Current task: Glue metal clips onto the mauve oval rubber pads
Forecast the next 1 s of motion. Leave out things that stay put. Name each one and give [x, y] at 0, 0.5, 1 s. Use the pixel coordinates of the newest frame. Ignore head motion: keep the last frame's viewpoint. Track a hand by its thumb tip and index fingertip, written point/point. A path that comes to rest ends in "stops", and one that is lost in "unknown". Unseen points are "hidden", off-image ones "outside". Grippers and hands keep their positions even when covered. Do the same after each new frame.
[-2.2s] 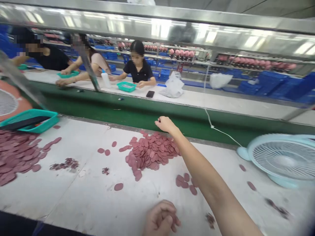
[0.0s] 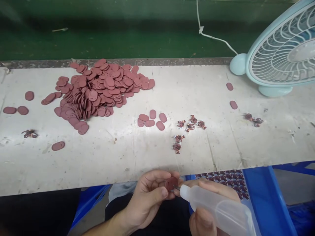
mauve oval rubber pad: [171, 184] [172, 190] [171, 191]
left hand: [168, 189]/[168, 176] [170, 195]/[170, 182] [168, 197]/[168, 184]

